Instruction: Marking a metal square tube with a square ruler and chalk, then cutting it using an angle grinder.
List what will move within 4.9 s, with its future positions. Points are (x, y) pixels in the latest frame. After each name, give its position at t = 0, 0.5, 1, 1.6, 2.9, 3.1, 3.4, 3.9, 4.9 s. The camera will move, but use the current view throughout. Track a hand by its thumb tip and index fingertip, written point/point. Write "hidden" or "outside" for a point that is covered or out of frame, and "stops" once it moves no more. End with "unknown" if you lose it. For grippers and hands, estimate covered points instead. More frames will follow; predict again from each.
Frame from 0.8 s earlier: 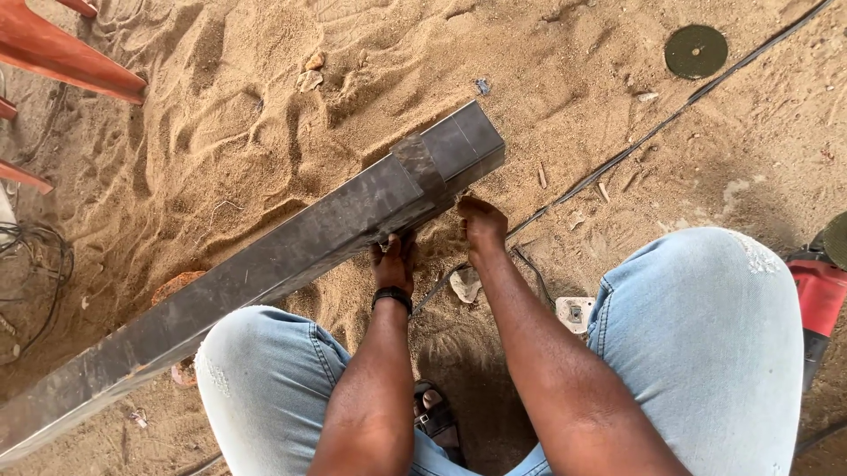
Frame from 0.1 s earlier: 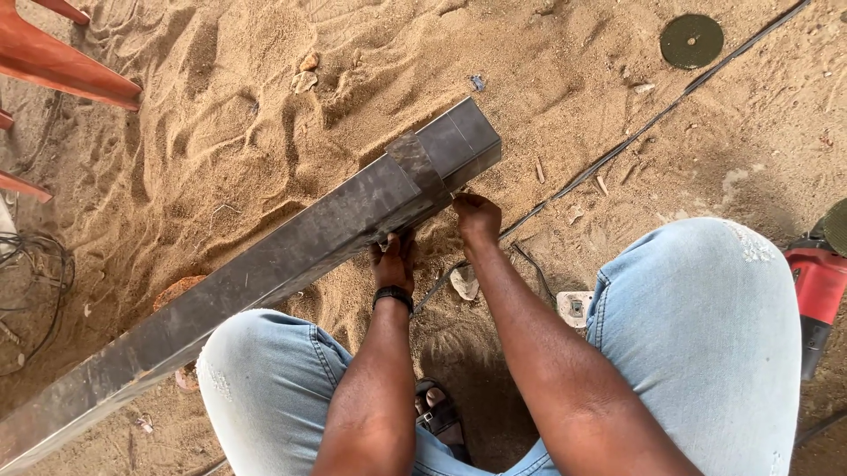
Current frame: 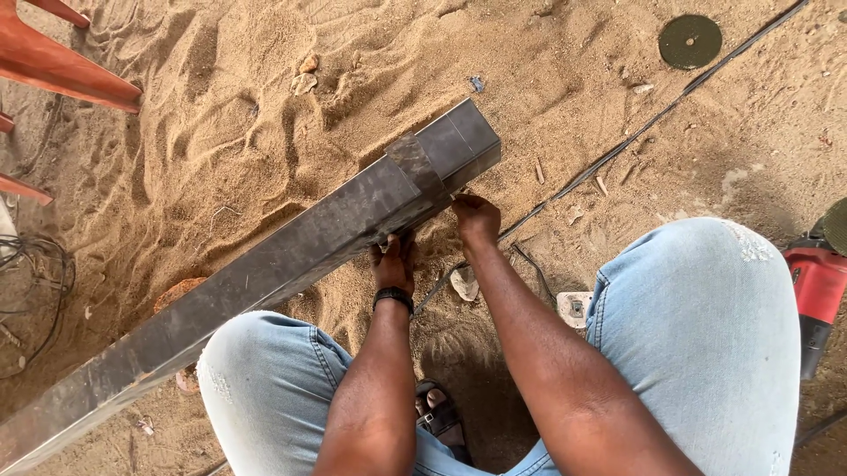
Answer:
metal square ruler: (420, 172) (421, 172) (426, 168) (427, 167) (404, 176) stops
left hand: (394, 237)/(379, 232) (395, 238)/(380, 232) (397, 237)/(383, 228) (396, 236)/(385, 229) (377, 241)/(363, 237) stops
right hand: (454, 207)/(455, 197) (453, 207)/(456, 194) (455, 200)/(460, 197) (451, 192)/(454, 189) (478, 205)/(480, 201) (477, 204)/(478, 201) (477, 206)/(478, 204) (476, 207)/(478, 203) (439, 212)/(441, 202)

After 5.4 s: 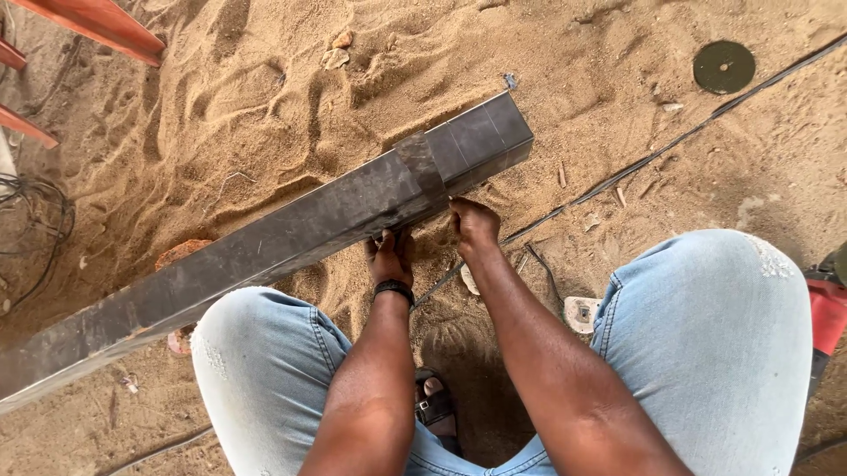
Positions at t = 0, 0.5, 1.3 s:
small white chalk piece: (450, 198) (446, 188) (461, 185)
right hand: (451, 207)/(453, 201) (449, 194)/(453, 195) (468, 190)/(468, 185)

